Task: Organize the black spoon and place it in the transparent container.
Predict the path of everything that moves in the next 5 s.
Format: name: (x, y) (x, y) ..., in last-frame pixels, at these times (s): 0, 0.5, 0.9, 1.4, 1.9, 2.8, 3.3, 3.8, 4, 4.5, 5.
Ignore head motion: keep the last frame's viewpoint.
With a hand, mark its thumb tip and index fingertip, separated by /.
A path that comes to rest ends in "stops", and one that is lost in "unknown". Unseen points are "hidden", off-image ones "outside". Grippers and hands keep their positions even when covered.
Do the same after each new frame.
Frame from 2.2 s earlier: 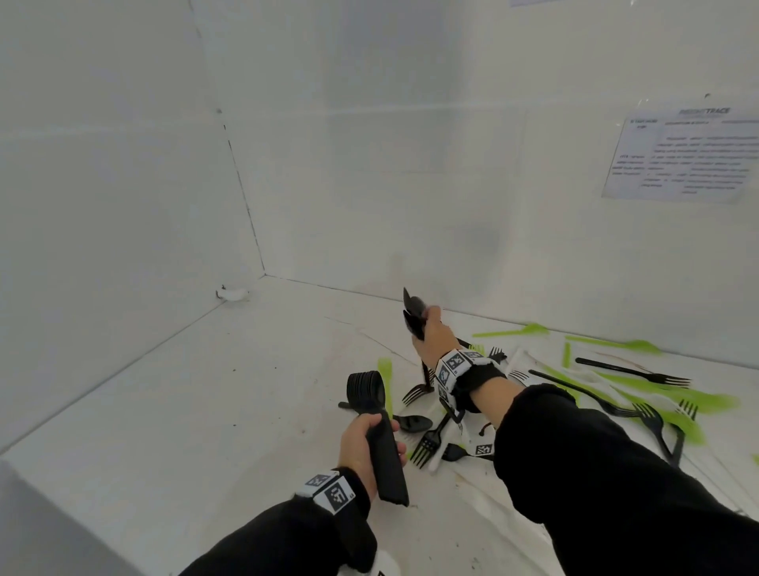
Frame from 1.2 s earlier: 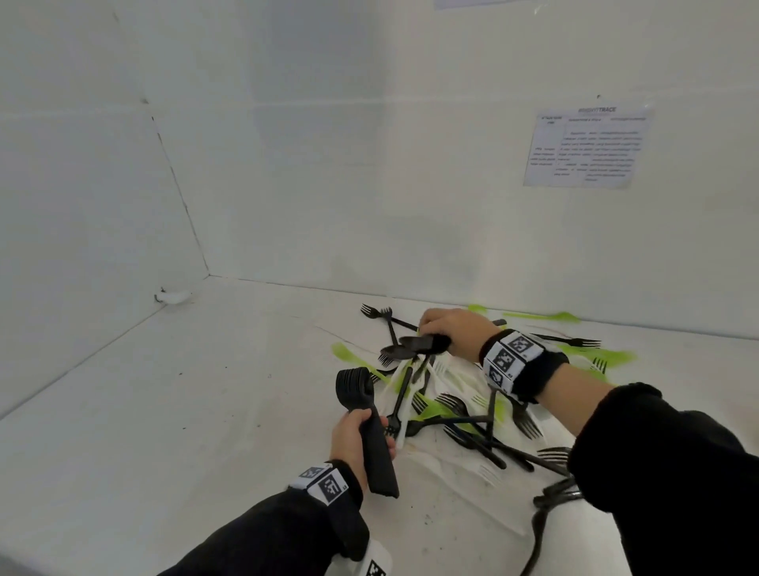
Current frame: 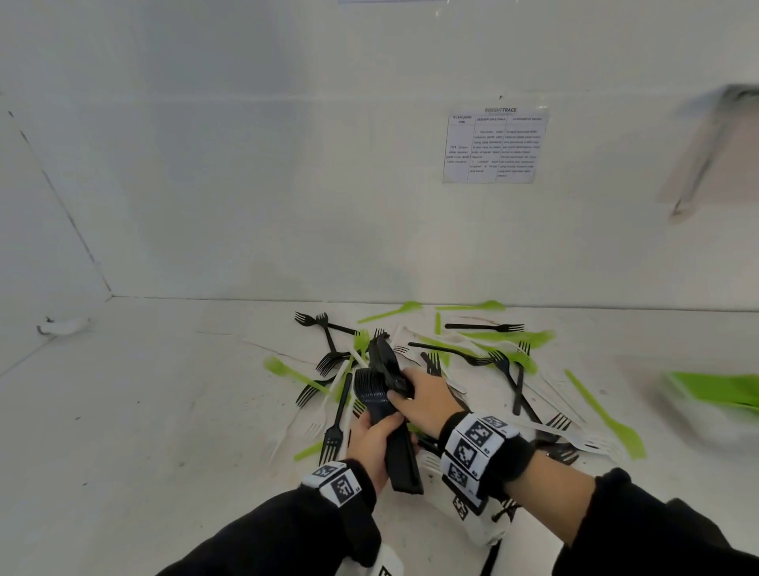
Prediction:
stack of black plastic spoons: (389, 428) (384, 428) (403, 424) (444, 414) (462, 420) (471, 439) (482, 441) (458, 422) (449, 424) (418, 425) (353, 423)
left hand: (402, 415)/(402, 403) (397, 417)/(395, 407) (412, 415)/(410, 403) (455, 407)/(451, 400) (476, 417)/(466, 401) (486, 435)/(473, 418) (500, 438)/(483, 416) (475, 424)/(465, 398) (469, 429)/(457, 400) (438, 426)/(426, 402) (377, 422)/(366, 403)
right hand: (390, 389)/(392, 390) (404, 410)/(402, 399) (417, 409)/(408, 408) (466, 387)/(456, 393) (482, 401)/(471, 408) (495, 406)/(484, 414) (494, 419)/(487, 421) (478, 412)/(470, 390) (465, 410)/(459, 395) (441, 405)/(432, 398) (417, 471)/(404, 437)

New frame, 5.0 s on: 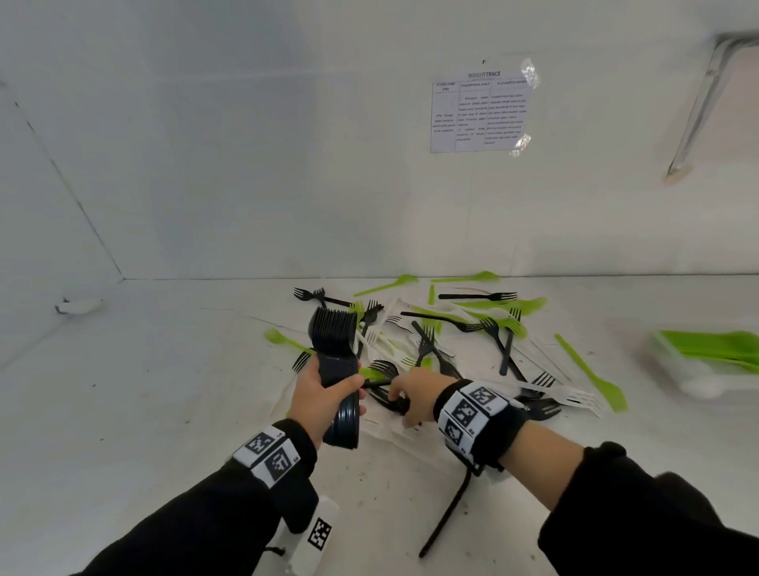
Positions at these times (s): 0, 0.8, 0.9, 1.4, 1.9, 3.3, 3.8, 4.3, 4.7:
stack of black plastic spoons: (338, 378) (285, 381) (283, 382) (283, 382) (346, 383) (707, 358) outside (723, 354) (725, 355)
left hand: (361, 377)/(351, 360) (306, 379)/(295, 360) (304, 377)/(292, 359) (303, 378)/(293, 361) (371, 383)/(359, 365) (674, 359)/(687, 327) outside/(746, 294) (680, 357)/(642, 327) (675, 366)/(657, 340)
right hand: (401, 423)/(391, 394) (370, 402)/(335, 391) (373, 375)/(358, 352) (387, 377)/(359, 371) (474, 397)/(461, 389) (732, 373)/(697, 346) outside/(755, 311) (758, 364)/(742, 367) outside/(740, 360)

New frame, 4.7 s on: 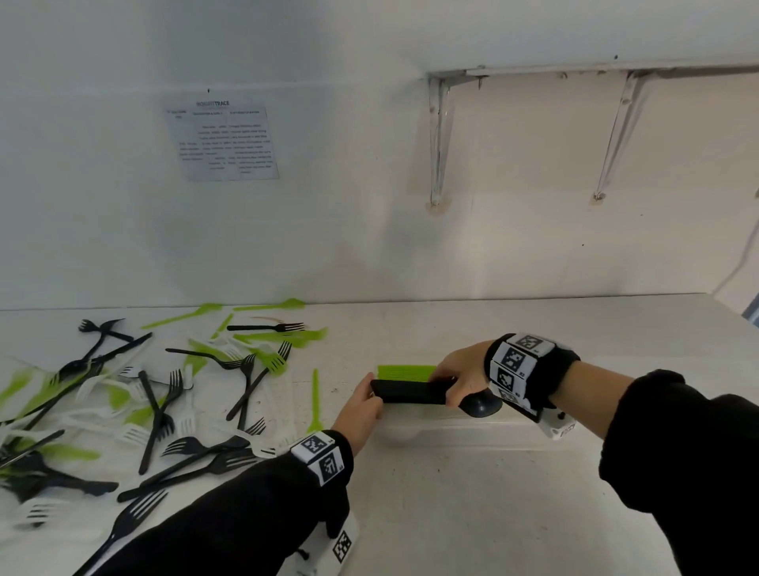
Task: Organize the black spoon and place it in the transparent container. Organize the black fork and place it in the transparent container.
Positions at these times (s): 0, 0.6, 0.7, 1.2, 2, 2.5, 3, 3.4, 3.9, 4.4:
stack of black plastic spoons: (433, 393) (434, 407) (434, 406) (413, 361) stops
transparent container with green spoons: (463, 406) (463, 406) (463, 406) (465, 400) (438, 359) (449, 355) (440, 361) stops
empty transparent container: hidden hidden hidden (658, 359) (658, 359) (658, 359) (661, 396) (670, 405) (612, 432) (451, 464)
left hand: (376, 408)/(382, 378) (380, 404)/(371, 372) (379, 406)/(371, 373) (379, 400)/(369, 373) (360, 350)/(354, 344) (390, 356)/(363, 338) (614, 403)/(577, 389) (612, 405)/(579, 391) (534, 434)/(515, 425) (336, 480)/(350, 493)
right hand: (445, 404)/(436, 401) (447, 414)/(428, 391) (444, 413)/(425, 389) (552, 371)/(567, 360) (523, 352)/(525, 357) (542, 339)/(543, 329) outside outside outside/(753, 439) (567, 458)/(569, 462)

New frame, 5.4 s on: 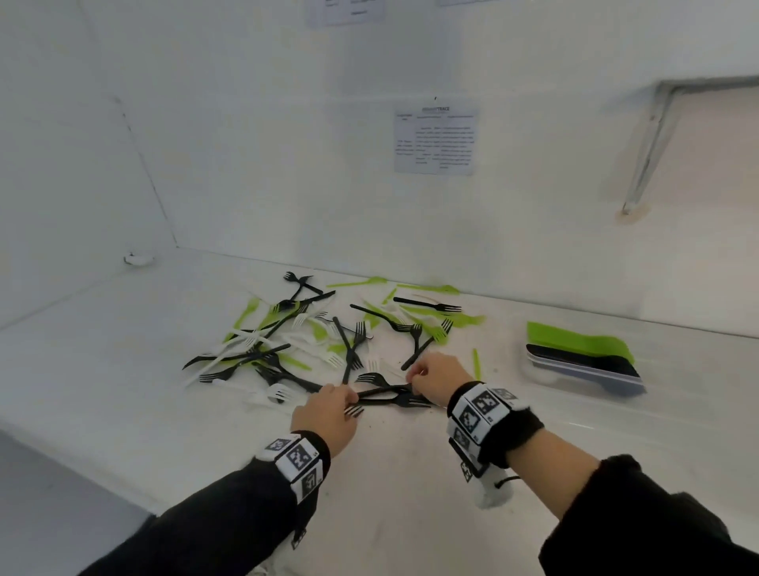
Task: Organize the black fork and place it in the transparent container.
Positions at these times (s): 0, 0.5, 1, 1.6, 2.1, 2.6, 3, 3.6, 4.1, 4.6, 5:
bunch of black plastic forks: (382, 399) (351, 388) (321, 364) (312, 349) (309, 356) (316, 367) (330, 364) (316, 368) (302, 374) (301, 375) (285, 377)
left hand: (353, 406)/(358, 388) (332, 378)/(327, 379) (324, 349)/(330, 344) (318, 340)/(311, 335) (311, 346)/(325, 344) (317, 353)/(334, 358) (331, 351)/(348, 350) (321, 348)/(334, 356) (309, 354)/(318, 362) (310, 357)/(318, 365) (293, 352)/(301, 363)
right hand: (414, 374)/(407, 379) (380, 382)/(377, 380) (327, 356)/(314, 353) (331, 342)/(326, 339) (370, 376)/(378, 367) (380, 331)/(376, 328) (371, 333)/(366, 315) (360, 396)/(367, 394) (385, 411)/(405, 407) (378, 398)/(386, 394) (349, 330)/(363, 328)

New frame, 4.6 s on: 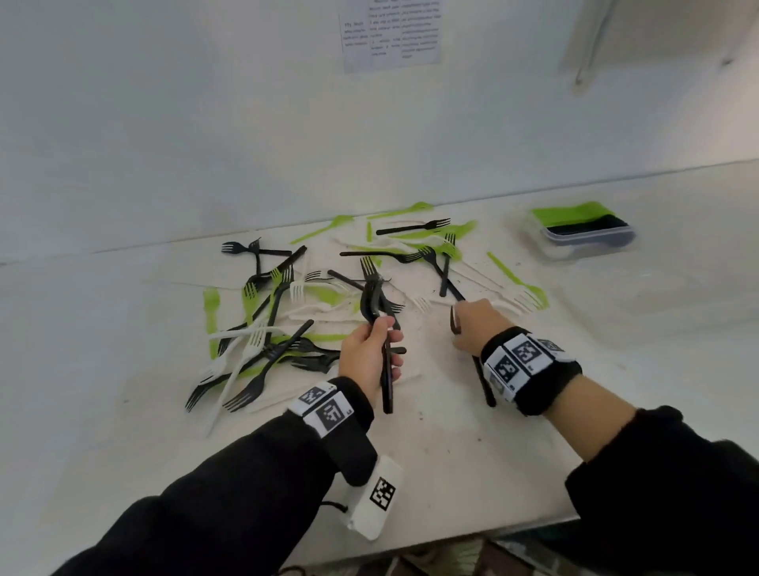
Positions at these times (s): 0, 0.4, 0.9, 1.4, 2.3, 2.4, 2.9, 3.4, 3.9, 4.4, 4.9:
bunch of black plastic forks: (381, 342) (359, 353) (350, 353) (364, 348) (368, 350) (364, 343) (357, 337) (334, 314) (339, 310) (342, 310) (333, 316)
left hand: (379, 319)/(397, 323) (352, 322)/(373, 330) (357, 335)/(361, 332) (369, 328)/(376, 330) (372, 329)/(383, 331) (364, 320)/(379, 326) (356, 316)/(370, 318) (331, 298)/(345, 297) (332, 299)/(347, 294) (336, 304)/(344, 296) (323, 311)/(341, 302)
right hand: (460, 331)/(460, 323) (391, 275)/(399, 268) (374, 288)/(382, 287) (439, 266)/(441, 268) (424, 223)/(428, 223) (408, 223)/(408, 226) (354, 288)/(362, 290) (353, 256)/(365, 236) (334, 292)/(333, 297) (340, 292)/(340, 289) (330, 302)/(327, 295)

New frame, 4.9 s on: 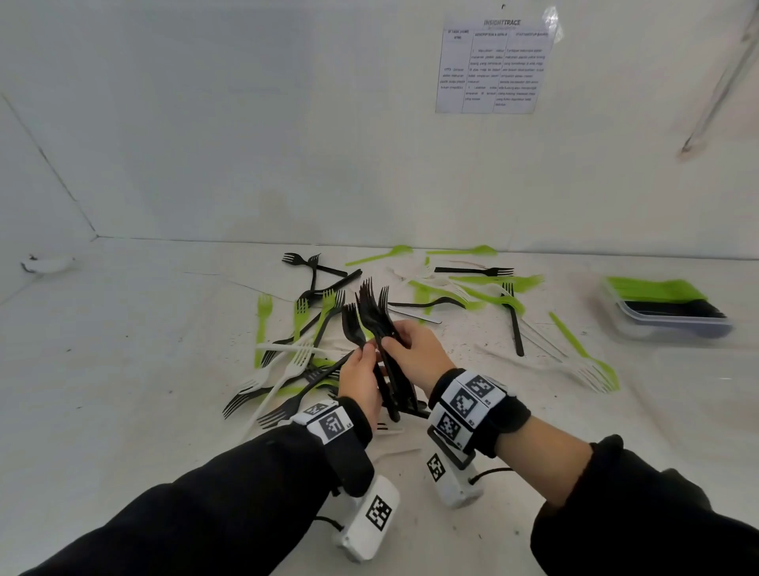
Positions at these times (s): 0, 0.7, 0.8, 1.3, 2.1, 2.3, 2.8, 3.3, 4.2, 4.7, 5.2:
bunch of black plastic forks: (379, 353) (360, 365) (357, 364) (348, 369) (368, 355) (368, 355) (362, 356) (370, 358) (394, 361) (401, 362) (406, 359)
a few black plastic forks: (429, 304) (429, 304) (429, 304) (429, 304) (429, 304) (429, 304) (411, 305) (435, 291) (519, 298) (527, 288) (492, 270)
left hand: (370, 345)/(390, 340) (357, 356)/(373, 349) (352, 356)/(368, 351) (351, 358)/(366, 351) (368, 351)/(379, 343) (370, 345)/(385, 337) (366, 341)/(373, 337) (377, 343)/(381, 339) (400, 347)/(406, 344) (408, 348)/(414, 343) (413, 344)/(419, 341)
right hand: (380, 339)/(377, 330) (366, 355)/(360, 346) (366, 353)/(364, 345) (356, 350)/(343, 349) (384, 338)/(378, 334) (380, 338)/(374, 333) (414, 290)/(404, 279) (425, 292)/(428, 295) (503, 308)/(542, 295) (531, 292)/(532, 298) (483, 279)/(490, 284)

